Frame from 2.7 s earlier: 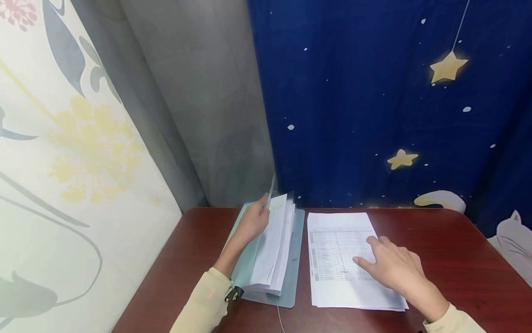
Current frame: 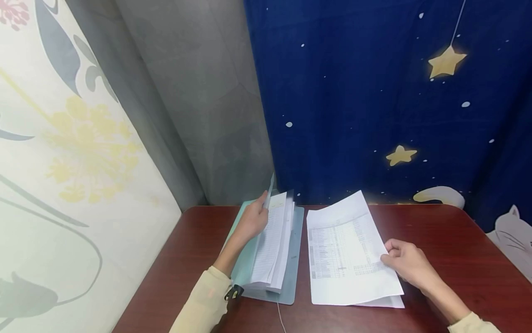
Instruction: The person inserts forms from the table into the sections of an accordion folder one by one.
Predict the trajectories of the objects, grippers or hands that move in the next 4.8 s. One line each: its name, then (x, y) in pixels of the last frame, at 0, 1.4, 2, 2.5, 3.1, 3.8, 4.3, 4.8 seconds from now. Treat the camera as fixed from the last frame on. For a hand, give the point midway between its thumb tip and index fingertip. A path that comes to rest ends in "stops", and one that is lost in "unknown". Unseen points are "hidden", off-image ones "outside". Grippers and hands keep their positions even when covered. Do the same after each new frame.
white printed form: (347, 250) (333, 227) (326, 230) (313, 234) (300, 239) (293, 241) (288, 241) (285, 241)
right hand: (379, 259) (365, 242) (355, 245) (339, 249) (322, 250) (303, 252) (290, 251) (281, 250)

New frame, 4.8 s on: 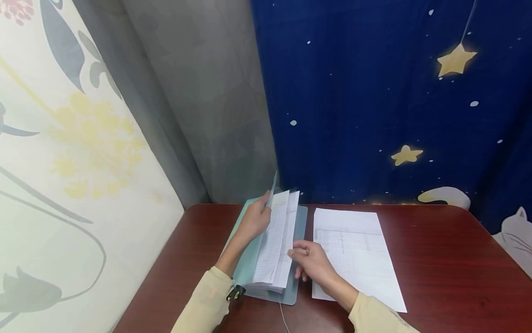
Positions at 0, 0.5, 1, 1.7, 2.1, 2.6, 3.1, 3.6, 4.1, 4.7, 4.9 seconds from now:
right hand: (284, 249) (277, 250) (276, 250) (277, 250) (302, 252) (352, 251) (379, 258) (380, 269) (382, 275) (379, 273) (380, 270)

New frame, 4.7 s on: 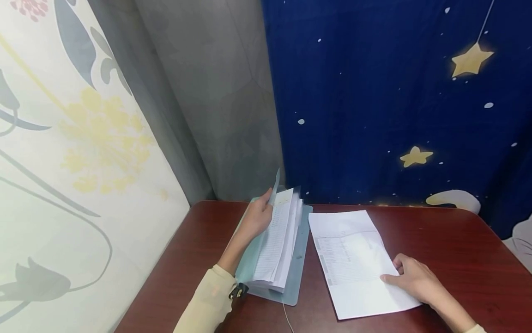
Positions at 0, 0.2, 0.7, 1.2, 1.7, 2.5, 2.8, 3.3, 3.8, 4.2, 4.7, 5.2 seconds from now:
white printed form: (357, 262) (356, 260) (354, 257) (348, 261) (350, 256) (348, 243) (345, 241) (333, 237) (322, 236) (317, 237) (312, 237) (306, 241)
right hand: (385, 276) (386, 273) (382, 269) (380, 269) (383, 271) (379, 259) (375, 255) (362, 250) (350, 250) (344, 249) (331, 250) (318, 254)

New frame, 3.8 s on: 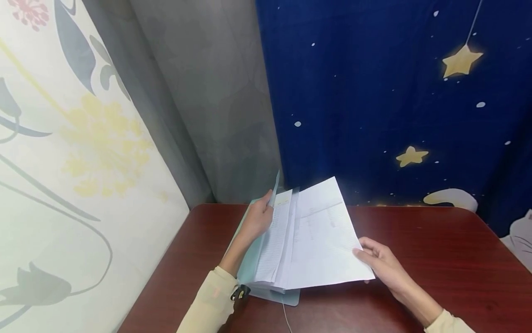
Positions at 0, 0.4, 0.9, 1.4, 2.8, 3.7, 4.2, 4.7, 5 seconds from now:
white printed form: (320, 236) (315, 237) (310, 238) (304, 241) (296, 243) (296, 243) (296, 243) (297, 242) hidden
left hand: (265, 196) (265, 196) (265, 197) (266, 197) (266, 197) (267, 197) (269, 198) (271, 199) (275, 201)
right hand: (348, 249) (342, 248) (329, 250) (316, 254) (295, 260) (283, 259) (280, 262) (289, 260) (302, 254)

